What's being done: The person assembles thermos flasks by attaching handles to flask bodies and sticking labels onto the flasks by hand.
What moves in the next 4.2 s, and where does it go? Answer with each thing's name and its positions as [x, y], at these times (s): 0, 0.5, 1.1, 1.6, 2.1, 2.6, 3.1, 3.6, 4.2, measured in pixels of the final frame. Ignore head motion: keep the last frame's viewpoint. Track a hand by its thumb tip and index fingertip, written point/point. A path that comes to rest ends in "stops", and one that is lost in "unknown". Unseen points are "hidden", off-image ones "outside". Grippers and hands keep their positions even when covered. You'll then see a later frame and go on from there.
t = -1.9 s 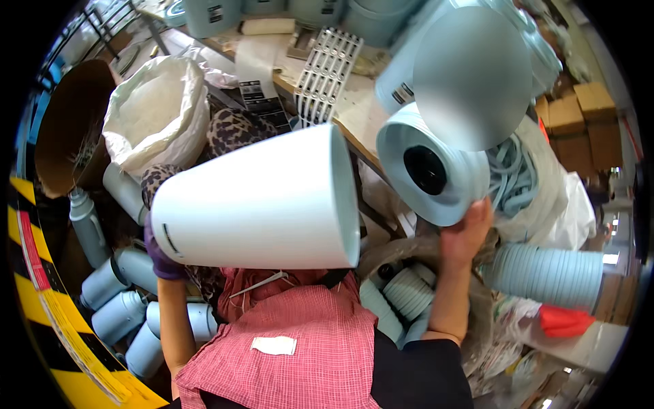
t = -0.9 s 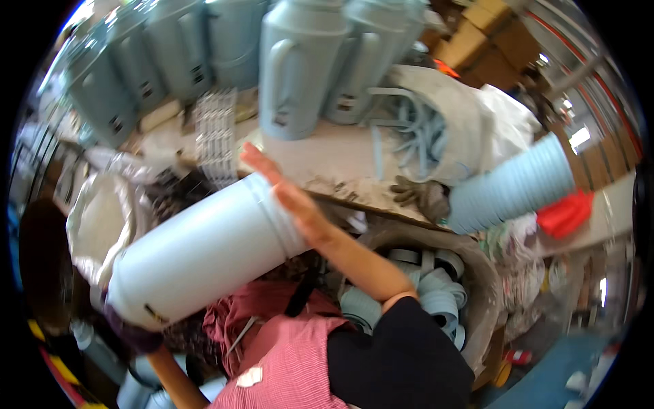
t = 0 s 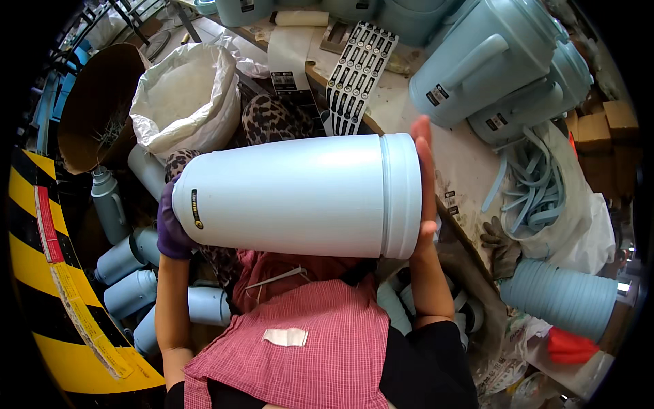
light blue thermos flask body: [286, 196] [204, 207] [207, 205] [179, 209] [199, 249] [199, 257] [246, 255] [231, 258] [227, 131]
light blue round flask base cap: [402, 195] [340, 177] [289, 210] [275, 192] hidden hidden hidden hidden hidden
light blue U-shaped carry handle: hidden hidden [538, 170] [561, 175] [188, 66] [196, 124] [194, 149] [184, 130] [208, 334]
left hand: [178, 196]/[188, 179] [63, 286]/[33, 223] [119, 220]/[96, 160] [91, 255]/[71, 198] [256, 298]/[150, 244] [127, 317]/[94, 261] [192, 239]/[198, 201] [182, 259]/[175, 203] [165, 156]/[148, 139]
right hand: [444, 231]/[413, 143] [368, 168]/[365, 145] [520, 207]/[535, 191] [531, 193]/[538, 195] [285, 124]/[258, 119] [269, 133]/[246, 145] [295, 153]/[278, 158] [309, 162]/[293, 172] [218, 116]/[215, 99]

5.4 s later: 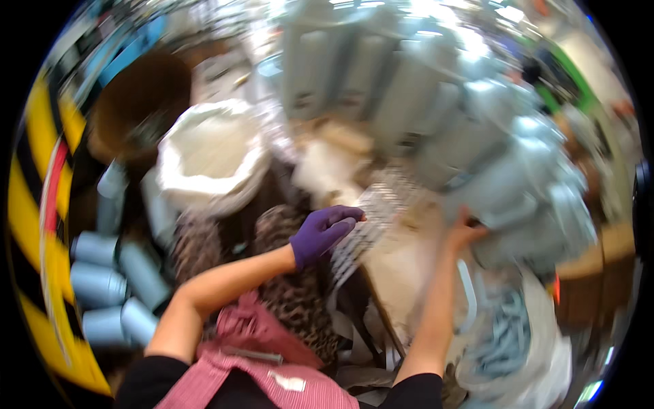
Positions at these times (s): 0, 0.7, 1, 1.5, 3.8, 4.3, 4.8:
light blue thermos flask body: [104, 327] [102, 334] [136, 371] stops
light blue thermos flask body: hidden hidden [66, 308] [62, 306] [55, 309] [63, 292] [67, 241]
left hand: [351, 223]/[361, 216] [131, 331]/[119, 330] outside [70, 315]/[61, 313] [72, 318]/[74, 327] [77, 318]/[82, 318] [76, 267]/[74, 266]
right hand: [463, 205]/[489, 217] [304, 283]/[307, 269] [284, 275]/[280, 266] [259, 242]/[263, 242] unknown

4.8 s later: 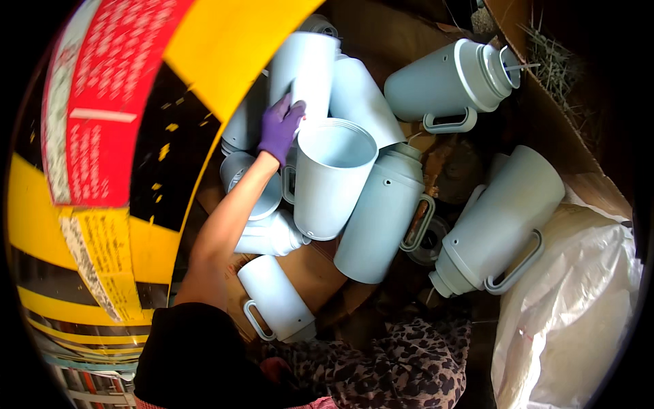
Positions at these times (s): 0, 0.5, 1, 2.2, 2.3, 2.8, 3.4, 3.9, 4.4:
light blue thermos flask body: [331, 179] [340, 206] [314, 262] outside outside hidden outside outside outside
light blue thermos flask body: [304, 77] [419, 180] stops
left hand: [302, 104]/[304, 94] [381, 184]/[379, 154] [258, 288]/[255, 256] unknown

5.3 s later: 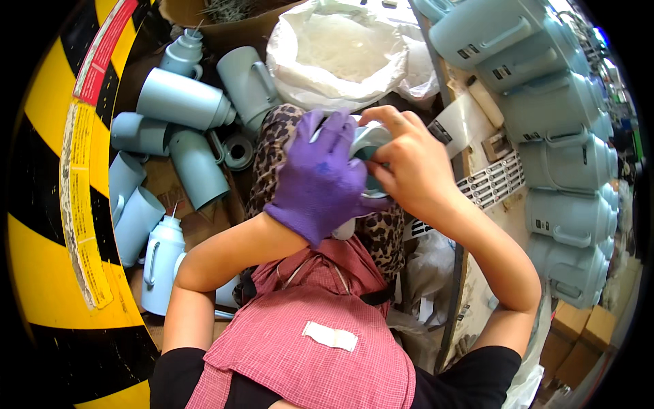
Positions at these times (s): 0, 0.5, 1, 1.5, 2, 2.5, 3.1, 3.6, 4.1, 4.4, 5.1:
light blue thermos flask body: [353, 169] [357, 176] [334, 190] [337, 182] [337, 182] [337, 182] [337, 182] [337, 182] [337, 182] [341, 186] [341, 186]
translucent white sealing ring: [366, 153] [360, 168] hidden hidden hidden hidden hidden hidden hidden hidden hidden
roll strip of rectangular black labels: [457, 125] [457, 125] [444, 136] [442, 117] [452, 138] [452, 138] [441, 138] [439, 125] [439, 131] [445, 133] [445, 133]
rectangular black and silver label: hidden hidden hidden hidden hidden hidden hidden hidden hidden [373, 269] [342, 259]
left hand: [374, 193]/[350, 159] [368, 201]/[346, 182] [335, 108]/[332, 102] [392, 74]/[394, 73] [427, 127]/[433, 129] [446, 131]/[444, 131] [338, 63]/[349, 63] [265, 171]/[273, 161] [282, 182]/[284, 168] [329, 281]/[323, 235] [331, 266]/[334, 248]
right hand: [373, 166]/[380, 166] [373, 190]/[369, 184] [475, 104]/[481, 90] [479, 112]/[481, 108] [479, 101]/[488, 92] [467, 100]/[473, 93] [459, 104]/[469, 99] [468, 105]/[471, 101] [466, 121]/[469, 118] [384, 259]/[390, 230] [353, 251]/[362, 242]

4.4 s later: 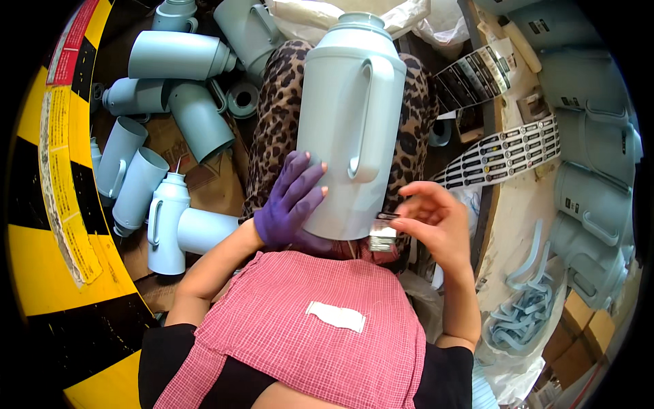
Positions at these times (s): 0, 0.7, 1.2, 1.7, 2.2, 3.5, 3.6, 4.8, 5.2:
light blue thermos flask body: [349, 131] [351, 130] [350, 130] [345, 131] [336, 130] [351, 112] [351, 112] [351, 112] [347, 122]
strip of narrow black logo stickers: [501, 155] [501, 155] [501, 155] [501, 155] [501, 155] [506, 185] [507, 185] [510, 165] [510, 165]
rectangular black and silver label: [383, 232] [348, 216] [346, 212] [338, 209] [330, 203] hidden hidden hidden hidden
narrow black and gold logo sticker: hidden hidden hidden hidden hidden hidden hidden [385, 132] [364, 89]
left hand: [332, 241]/[325, 188] [336, 223]/[339, 203] [333, 218]/[341, 217] [299, 234]/[317, 229] [330, 16]/[340, 15] [428, 235]/[444, 220] [428, 231]/[446, 217] [346, 78]/[380, 121] [353, 83]/[336, 87]
right hand: [397, 220]/[406, 186] [361, 208]/[372, 197] [358, 188]/[401, 124] [352, 181]/[370, 168] [447, 186]/[462, 187] [450, 232]/[459, 228] [443, 240]/[452, 237] [403, 153]/[400, 144] [382, 93]/[389, 94]

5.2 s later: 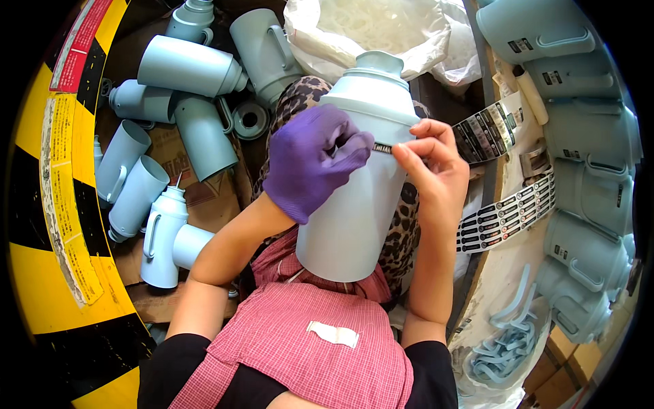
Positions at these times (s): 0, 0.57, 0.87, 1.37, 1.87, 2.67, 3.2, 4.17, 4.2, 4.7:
light blue thermos flask body: [356, 174] [356, 170] [355, 168] [341, 174] [341, 173] [342, 148] [312, 87] [293, 144] [293, 144] [360, 208]
narrow black and gold logo sticker: [378, 147] [387, 139] [377, 135] [347, 119] [366, 121] [288, 110] [220, 117] [203, 189] [203, 193] [241, 268]
light blue round flask base cap: hidden hidden hidden hidden [388, 368] [425, 359] [397, 267] [431, 223] [445, 228] [493, 276]
left hand: [368, 142]/[351, 143] [377, 133]/[358, 133] [349, 132]/[326, 133] [326, 78]/[343, 51] [399, 69]/[405, 68] outside/[330, 1] [181, 104]/[191, 90] [180, 162]/[191, 143] [179, 162]/[191, 144] [189, 177]/[195, 149]
right hand: [395, 153]/[401, 153] [398, 139]/[406, 144] [399, 140]/[413, 144] [436, 224]/[443, 203] [372, 347]/[387, 349] [421, 363]/[442, 354] [380, 292]/[384, 277] [414, 243]/[445, 225] [426, 254]/[455, 232] [452, 339]/[455, 280]

